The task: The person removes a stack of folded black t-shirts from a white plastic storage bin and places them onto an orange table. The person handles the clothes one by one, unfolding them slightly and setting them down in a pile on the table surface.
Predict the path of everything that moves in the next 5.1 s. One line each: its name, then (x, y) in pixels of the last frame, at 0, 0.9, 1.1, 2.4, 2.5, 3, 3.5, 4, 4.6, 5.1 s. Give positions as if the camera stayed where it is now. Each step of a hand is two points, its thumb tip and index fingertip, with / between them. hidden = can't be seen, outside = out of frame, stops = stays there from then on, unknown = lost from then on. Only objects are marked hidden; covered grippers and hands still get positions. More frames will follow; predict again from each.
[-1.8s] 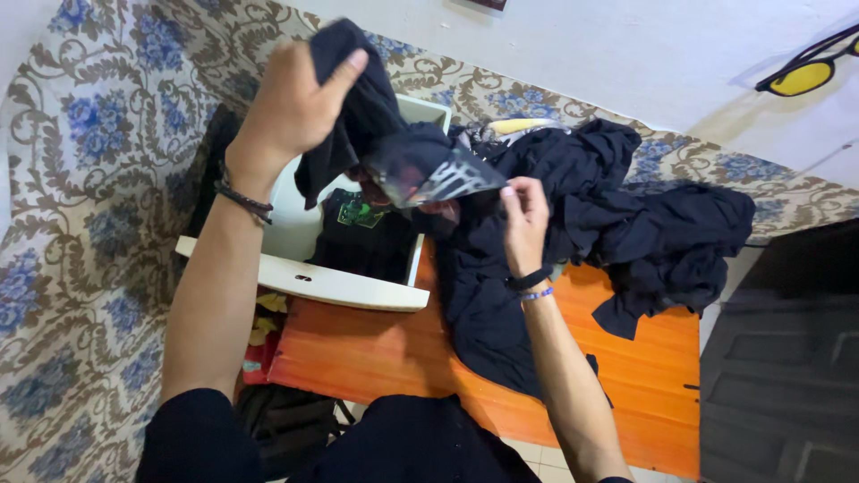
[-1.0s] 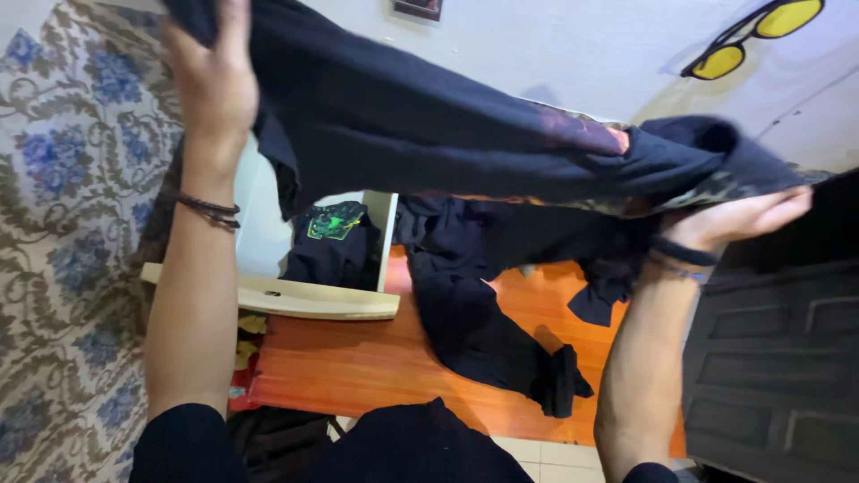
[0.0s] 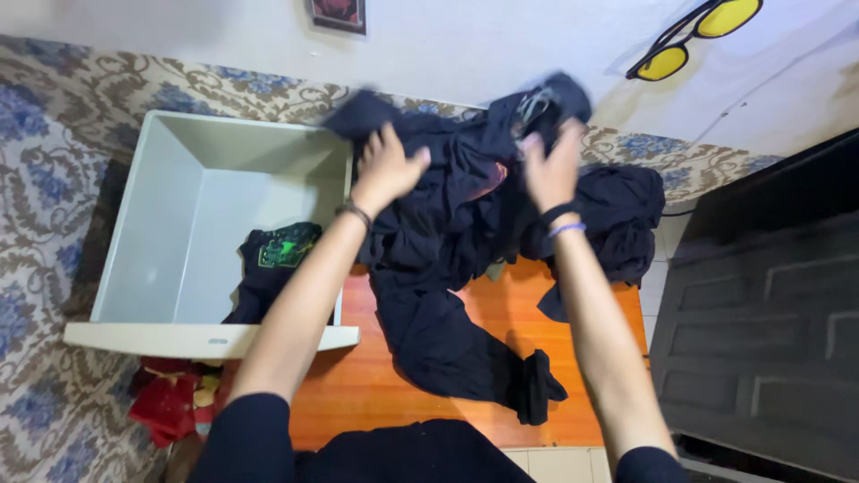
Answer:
black t-shirt with red-orange graphic and white lettering: (463, 168) (461, 171) (457, 172) (445, 181) stops
plain black t-shirt: (450, 345) (450, 345) (450, 345) (450, 345) (450, 345) (450, 345) (442, 360) (476, 338) (469, 229) (456, 180)
black t-shirt with green and yellow print: (275, 268) (275, 268) (275, 268) (286, 281) (287, 283) (297, 267) (285, 284) (286, 269) stops
left hand: (428, 153)/(385, 125) (449, 217)/(429, 164) (446, 219)/(429, 166) (302, 283)/(288, 263) (297, 278)/(291, 266) (295, 207)/(294, 205) (363, 277)/(351, 243) (441, 321)/(445, 299) (413, 170)/(420, 141) (373, 80)/(406, 54)
right hand: (534, 136)/(561, 121) (521, 173)/(551, 148) (492, 200)/(518, 169) (446, 277)/(455, 250) (445, 279)/(453, 253) (453, 291)/(456, 282) (439, 370)/(446, 355) (524, 293)/(519, 293) (568, 259)/(570, 253) (484, 245)/(495, 219)

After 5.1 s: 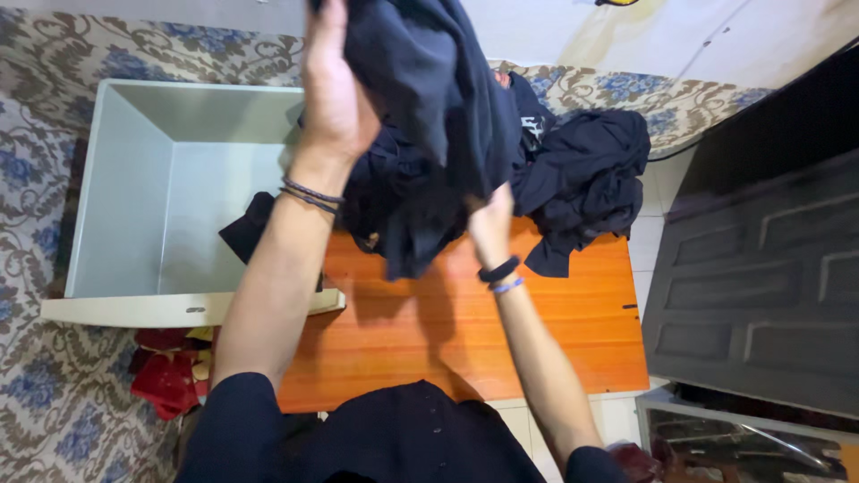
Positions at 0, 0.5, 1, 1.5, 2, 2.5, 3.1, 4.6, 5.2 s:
plain black t-shirt: (429, 114) (442, 115) (428, 128) (460, 165) stops
black t-shirt with green and yellow print: (251, 228) (251, 228) (251, 228) (280, 242) (263, 232) (352, 182) (516, 107) (432, 98) (456, 74)
left hand: (327, 1)/outside (414, 128)/(386, 71) (413, 154)/(402, 110) (302, 195)/(276, 165) (275, 173)/(281, 164) (303, 122)/(321, 111) (474, 262)/(477, 225) (433, 115)/(409, 89) (454, 143)/(422, 87)
right hand: (468, 190)/(478, 162) (477, 110)/(509, 55) (445, 147)/(466, 101) (444, 152)/(452, 122) (343, 234)/(340, 173) (413, 171)/(418, 134) (552, 156)/(537, 125) (433, 144)/(450, 86) (509, 148)/(515, 127)

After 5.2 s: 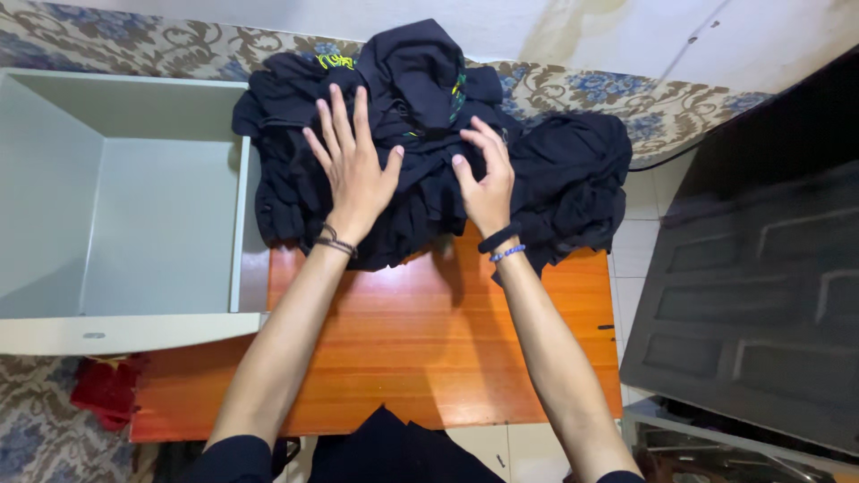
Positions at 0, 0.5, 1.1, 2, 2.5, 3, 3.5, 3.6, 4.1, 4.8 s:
black t-shirt with red lettering: (566, 181) (566, 181) (566, 181) (562, 189) (553, 217) (532, 227) (532, 225) (534, 224) (528, 226) (512, 247)
left hand: (400, 151)/(358, 90) (446, 286)/(450, 267) (514, 242)/(519, 215) (540, 158)/(544, 155) (551, 182)/(551, 192) (522, 193)/(524, 201) (522, 191)/(521, 201) (522, 190)/(521, 200) (516, 193)/(516, 199) (478, 237)/(475, 235)
right hand: (459, 158)/(464, 135) (485, 270)/(490, 255) (553, 234)/(572, 218) (612, 178)/(620, 173) (608, 211)/(603, 212) (564, 231)/(560, 237) (559, 231)/(556, 239) (559, 232)/(556, 240) (542, 235)/(541, 243) (493, 270)/(492, 268)

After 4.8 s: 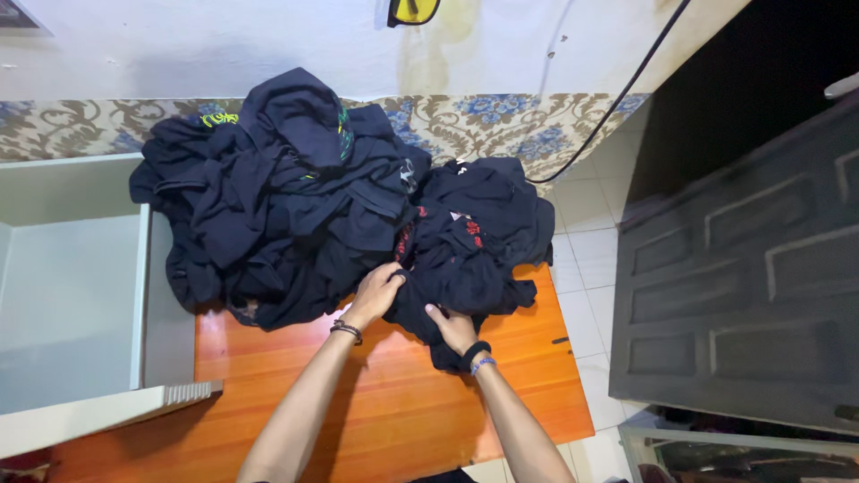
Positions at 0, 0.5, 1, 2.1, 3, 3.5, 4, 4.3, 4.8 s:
black t-shirt with red lettering: (454, 279) (450, 279) (442, 291) (391, 362) (374, 366) (383, 336) (366, 348) (362, 357) (384, 320)
left hand: (402, 277)/(400, 274) (400, 292)/(397, 288) (386, 305)/(383, 302) (342, 318)/(334, 315) (343, 320)/(346, 298) (337, 313)/(340, 294) (322, 292)/(328, 272) (329, 305)/(333, 284) (341, 324)/(340, 290)
right hand: (429, 307)/(432, 304) (420, 316)/(425, 310) (399, 332)/(407, 331) (364, 331)/(370, 310) (369, 287)/(362, 279) (387, 245)/(381, 242) (374, 316)/(364, 284) (346, 326)/(342, 273) (433, 245)/(434, 240)

